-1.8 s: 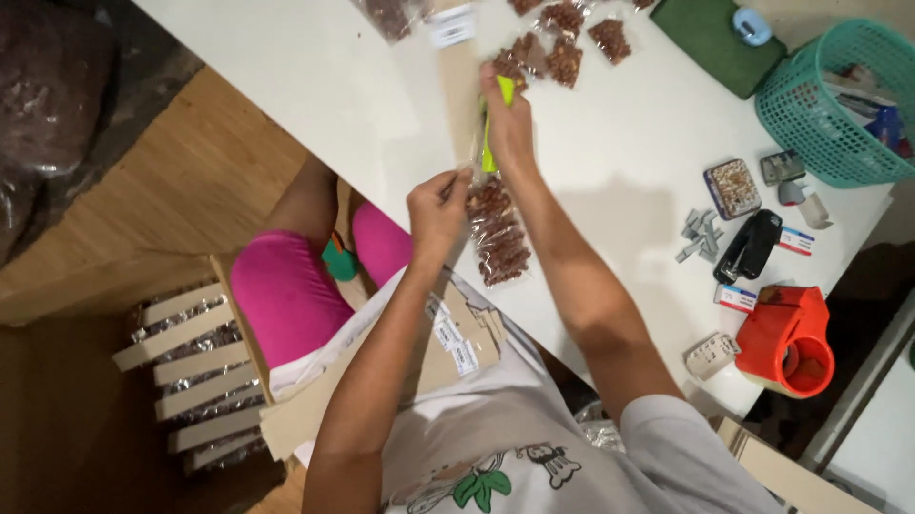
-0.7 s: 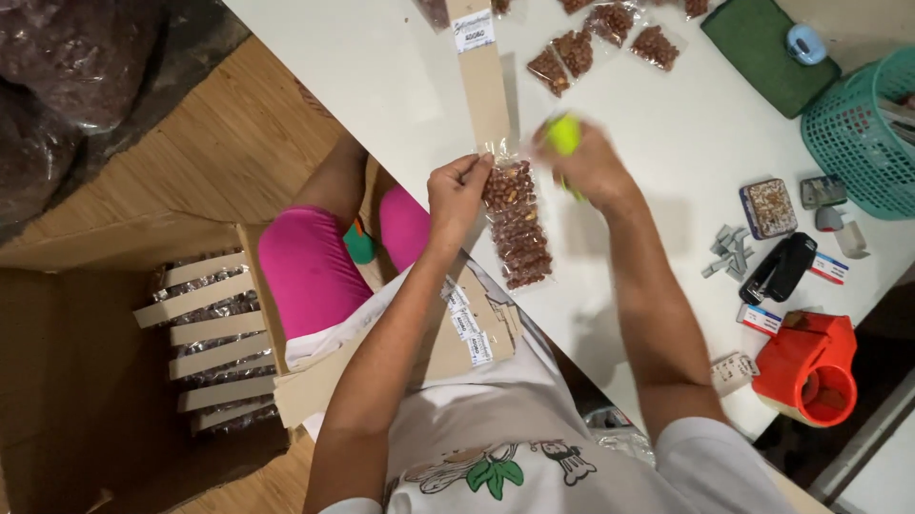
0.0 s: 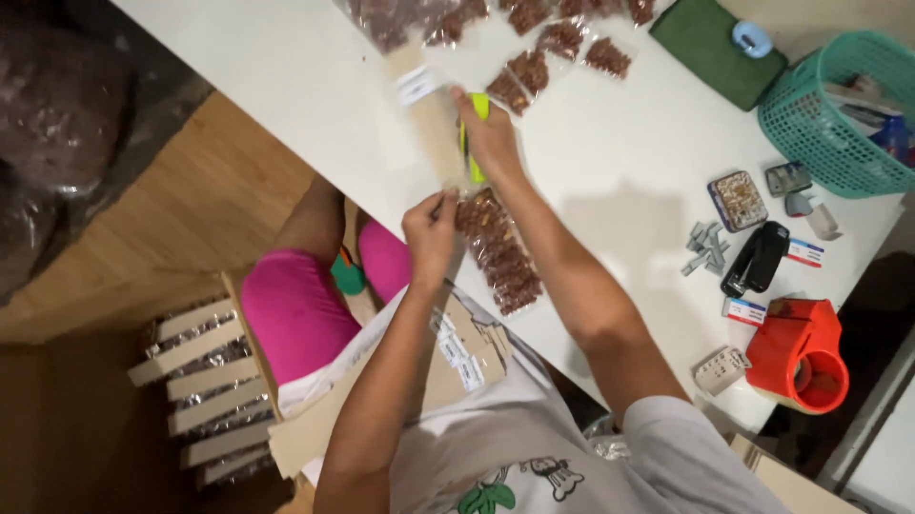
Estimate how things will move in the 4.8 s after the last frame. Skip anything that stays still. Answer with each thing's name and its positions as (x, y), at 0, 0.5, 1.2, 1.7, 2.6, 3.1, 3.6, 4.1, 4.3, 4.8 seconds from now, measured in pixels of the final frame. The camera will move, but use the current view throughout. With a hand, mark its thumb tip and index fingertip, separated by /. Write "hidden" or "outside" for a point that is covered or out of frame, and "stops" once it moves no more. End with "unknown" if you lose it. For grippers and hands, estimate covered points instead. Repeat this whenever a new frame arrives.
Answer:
lime green stapler: (475, 136) (544, 123) (569, 168) (523, 173) (532, 155) (510, 141) (522, 113) (549, 141) (506, 158) (527, 123)
labelled cardboard strip with peanut packets: (463, 186) (453, 196) (465, 197) (479, 197) (480, 192) (491, 195) (452, 220) (462, 206) (470, 197) (477, 196)
small peanut packet: (530, 70) (504, 144) (511, 213) (466, 236) (503, 231) (564, 241) (464, 238) (435, 237) hidden hidden
small peanut packet: (508, 90) (508, 90) (508, 90) (508, 90) (508, 90) (495, 119) (487, 137) (491, 171) (457, 212) (471, 218)
left hand: (454, 194)/(457, 201) (441, 192)/(445, 192) (444, 192)/(446, 183) (452, 186)/(465, 184) (462, 190)/(470, 195) (475, 195)/(483, 192) (428, 210)/(437, 223) (428, 194)/(431, 182) (436, 194)/(440, 179) (457, 177)/(468, 185)
right hand: (461, 90)/(466, 111) (509, 150)/(551, 114) (542, 189)/(538, 174) (494, 190)/(498, 169) (506, 153)/(508, 145) (496, 91)/(486, 130) (486, 115)/(504, 114) (503, 155)/(509, 144) (475, 173)/(481, 162) (519, 78)/(498, 108)

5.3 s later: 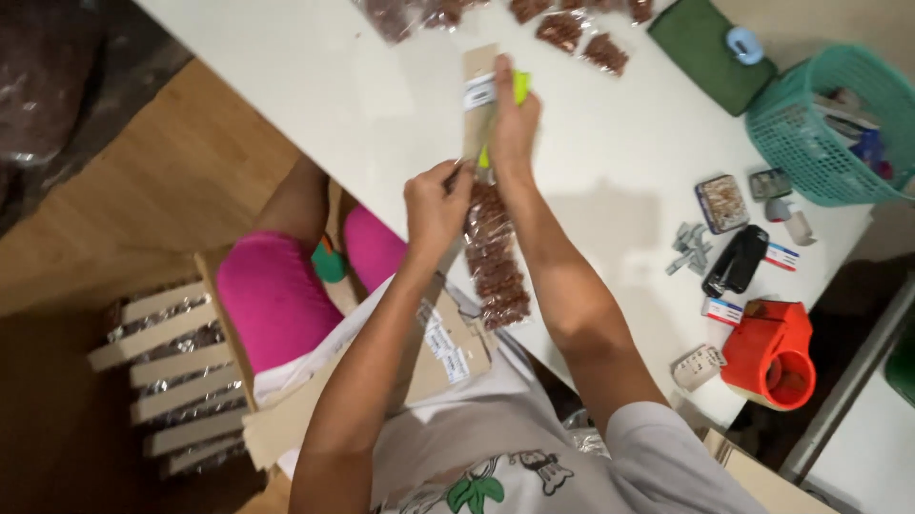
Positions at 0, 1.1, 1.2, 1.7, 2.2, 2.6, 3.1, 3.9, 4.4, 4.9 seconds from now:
lime green stapler: (502, 117) (540, 126) (517, 146) (522, 172) (537, 157) (494, 133) (499, 114) outside (535, 84) (662, 183)
labelled cardboard strip with peanut packets: (489, 188) (461, 211) (462, 207) (463, 215) (465, 213) (473, 212) (484, 209) (480, 223) (476, 231) (487, 244)
small peanut packet: (605, 54) (465, 184) (475, 177) (498, 157) (499, 154) (461, 192) (480, 193) (470, 191) (466, 201) (483, 217)
small peanut packet: hidden hidden hidden hidden hidden hidden hidden hidden (556, 128) (588, 219)
bunch of peanut packets: hidden hidden hidden hidden hidden hidden hidden outside (579, 52) (577, 115)
left hand: (467, 168)/(470, 175) (429, 173)/(436, 165) (431, 173)/(438, 165) (424, 180)/(428, 171) (427, 178)/(429, 168) (440, 177)/(446, 169) (458, 166)/(469, 166) (444, 176)/(450, 178) (435, 183)/(433, 180) (456, 192)/(459, 188)
right hand: (501, 62)/(479, 88) (500, 128)/(509, 137) (481, 139)/(503, 165) (511, 186)/(522, 170) (517, 172)/(521, 150) (468, 155)/(473, 145) (500, 61)/(487, 99) outside (548, 96)/(524, 45) (630, 187)/(639, 201)

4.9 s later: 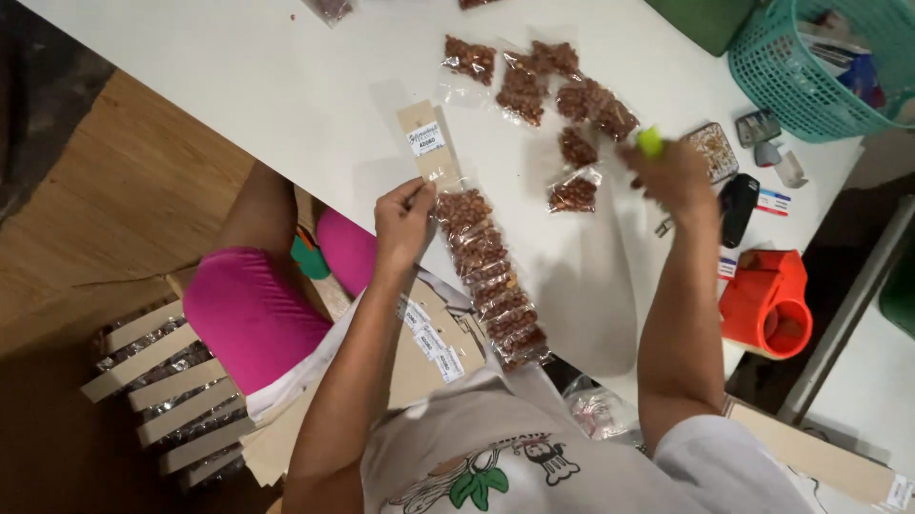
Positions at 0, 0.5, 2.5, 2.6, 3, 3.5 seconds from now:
lime green stapler: (649, 146) (535, 184) (636, 143) (617, 164) (587, 180) (498, 99)
small peanut packet: (573, 193) (477, 229) hidden hidden hidden hidden
left hand: (430, 184)/(433, 178) (458, 187)/(449, 171) unknown
right hand: (615, 154)/(625, 167) (493, 222)/(488, 184) (612, 70)/(605, 65) (607, 110)/(598, 110) (564, 148)/(566, 158) (487, 113)/(495, 85)

